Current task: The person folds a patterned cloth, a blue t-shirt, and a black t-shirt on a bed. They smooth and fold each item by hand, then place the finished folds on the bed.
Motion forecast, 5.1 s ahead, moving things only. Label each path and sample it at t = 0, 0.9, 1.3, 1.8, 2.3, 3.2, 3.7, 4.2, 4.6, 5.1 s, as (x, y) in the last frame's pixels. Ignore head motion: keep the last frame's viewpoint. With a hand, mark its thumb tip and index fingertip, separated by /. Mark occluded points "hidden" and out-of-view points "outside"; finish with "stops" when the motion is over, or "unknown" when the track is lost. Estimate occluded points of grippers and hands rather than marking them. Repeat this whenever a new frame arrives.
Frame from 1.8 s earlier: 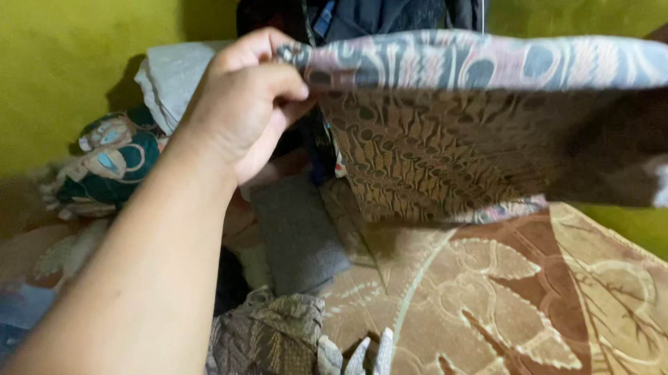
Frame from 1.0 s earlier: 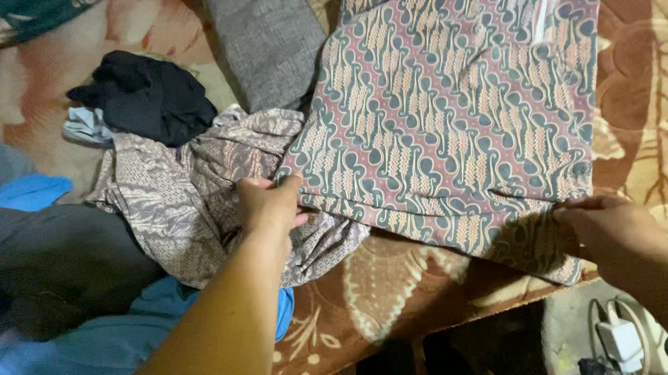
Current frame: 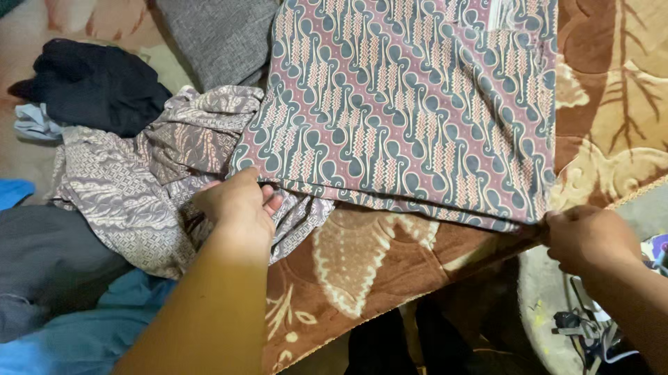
teal and maroon batik cloth: (407, 99) (423, 97) (406, 109) (398, 104) (380, 117) (403, 157) (418, 151) (419, 166) (418, 160) (418, 168)
left hand: (257, 170)/(236, 175) (235, 104)/(241, 85) (243, 217)/(225, 191) (263, 126)/(259, 117) (252, 17)/(259, 23) (257, 70)/(267, 77) (276, 99)/(284, 98) (274, 157)/(287, 147) (300, 166)/(293, 150) (295, 198)/(313, 176)
right hand: (551, 212)/(558, 229) (477, 198)/(467, 141) (518, 232)/(478, 196) (453, 109)/(452, 96) (459, 34)/(461, 33) (546, 121)/(539, 119) (476, 107)/(499, 49) (554, 139)/(555, 126) (503, 108)/(482, 38) (502, 142)/(478, 103)

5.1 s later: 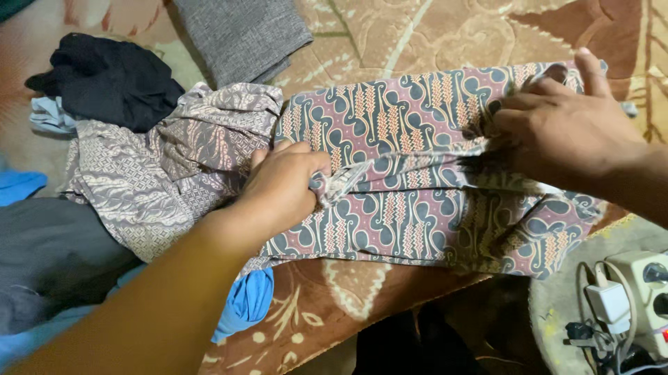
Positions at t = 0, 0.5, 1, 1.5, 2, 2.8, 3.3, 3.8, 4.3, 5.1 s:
teal and maroon batik cloth: (428, 172) (444, 162) (440, 149) (444, 148) (442, 131) (431, 135) (443, 116) (441, 115) (448, 112) (436, 111)
left hand: (308, 197)/(326, 177) (292, 191)/(316, 181) (326, 234)/(352, 185) (318, 197)/(347, 178) (310, 123)/(316, 120) (292, 106)/(299, 106) (293, 85)/(279, 76) (297, 93)/(281, 86) (313, 62)/(283, 28) (434, 186)/(445, 115)
right hand: (514, 152)/(493, 111) (576, 209)/(565, 187) (590, 223)/(579, 190) (479, 254)/(482, 182) (578, 168)/(571, 157) (606, 168)/(574, 160) (643, 90)/(638, 103) (595, 103)/(590, 119) (609, 98)/(640, 95) (555, 145)/(600, 107)

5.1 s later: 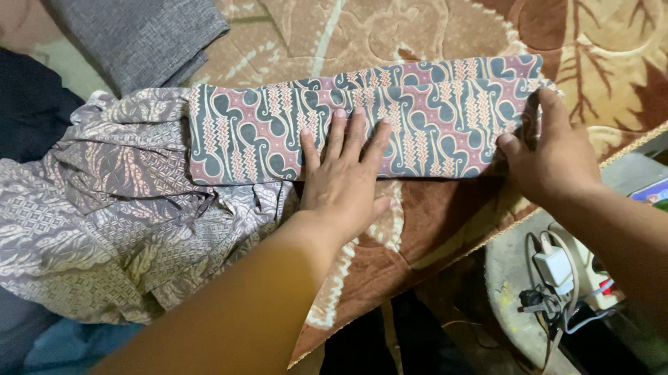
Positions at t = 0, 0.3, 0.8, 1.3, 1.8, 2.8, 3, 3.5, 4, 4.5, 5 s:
teal and maroon batik cloth: (376, 115) (391, 111) (456, 265) (407, 22) (375, 153) (360, 127) (353, 120) (354, 152) (336, 137) (353, 160) (344, 151)
left hand: (386, 204)/(384, 124) (384, 161)/(385, 104) (385, 21)/(438, 49) outside (331, 177)/(324, 168) (296, 55)/(320, 62) (280, 39)/(296, 43) (318, 219)/(302, 213) (374, 269)/(348, 207) (380, 259)/(364, 199) (384, 259)/(381, 197)
right hand: (500, 140)/(537, 93) (580, 24)/(560, 41) outside/(497, 46) unknown

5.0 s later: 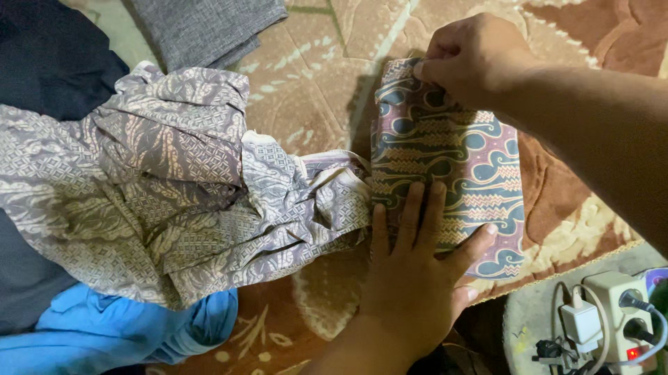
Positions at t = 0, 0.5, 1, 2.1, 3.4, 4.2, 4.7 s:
teal and maroon batik cloth: (447, 172) (487, 192) (496, 241) outside outside outside outside
gray and cream patterned shirt: (177, 187) (177, 187) (177, 187) (177, 187) (177, 187) (94, 151) (65, 260)
left hand: (475, 294)/(491, 230) (457, 162)/(471, 107) (452, 238)/(430, 228) (123, 21)/outside outside (156, 170)/(150, 120) (3, 115)/outside
right hand: (422, 72)/(434, 75) (476, 199)/(478, 197) (539, 234)/(505, 238) (265, 7)/(272, 11) outside (232, 144)/(234, 109) (121, 170)/(112, 131)

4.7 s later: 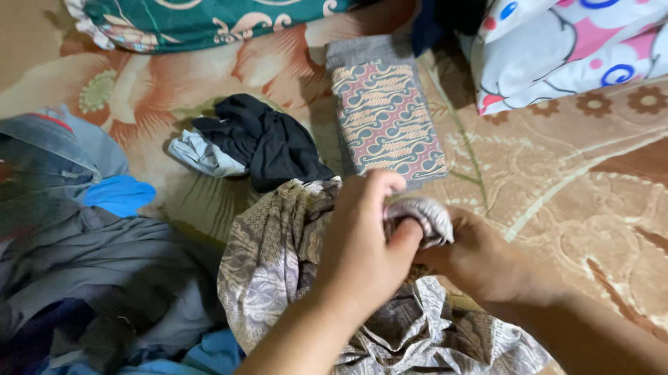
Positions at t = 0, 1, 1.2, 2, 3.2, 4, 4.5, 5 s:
gray and cream patterned shirt: (386, 302) outside (287, 354) (170, 203) stops
light blue t-shirt: (198, 356) (198, 356) (198, 356) (258, 369) (403, 335) (432, 321) (513, 279) (488, 234)
left hand: (412, 219)/(399, 183) outside outside outside/(112, 374) (293, 278)/(310, 274) (419, 235)/(438, 217) (591, 308)/(502, 230) unknown
right hand: (406, 257)/(396, 231) outside (311, 372)/(263, 336) (133, 252)/(159, 246) (443, 315)/(444, 271) (471, 357)/(459, 308) (649, 205)/(617, 187) (608, 219)/(635, 31)

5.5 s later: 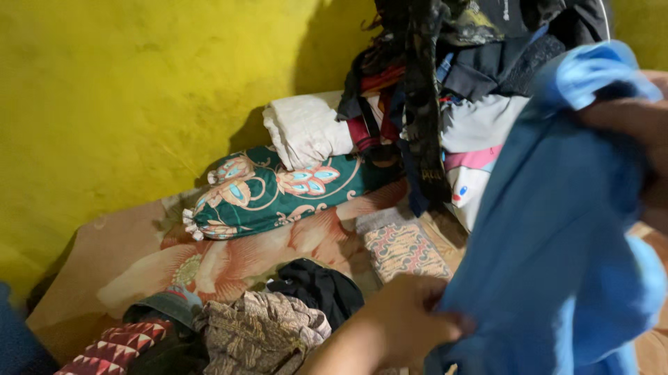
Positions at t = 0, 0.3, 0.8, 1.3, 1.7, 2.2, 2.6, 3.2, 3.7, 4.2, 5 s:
light blue t-shirt: (553, 234) (521, 241) (485, 269) (489, 363) (433, 359) (426, 344) (421, 278) (424, 331) (427, 335) (431, 345) (451, 356)
left hand: (472, 325)/(474, 313) (394, 208)/(403, 213) (415, 240)/(392, 207) (425, 322)/(415, 323) (414, 352)/(389, 327) (434, 364)/(434, 363) (375, 257)/(351, 255) outside outside outside outside
right hand: (555, 129)/(535, 121) (578, 111)/(561, 110) (586, 160)/(573, 163) (584, 279)/(574, 279) (523, 345)/(526, 345) (485, 352)/(481, 350) (518, 289)/(514, 290) (574, 358)/(583, 363) (518, 367)/(510, 345) outside outside

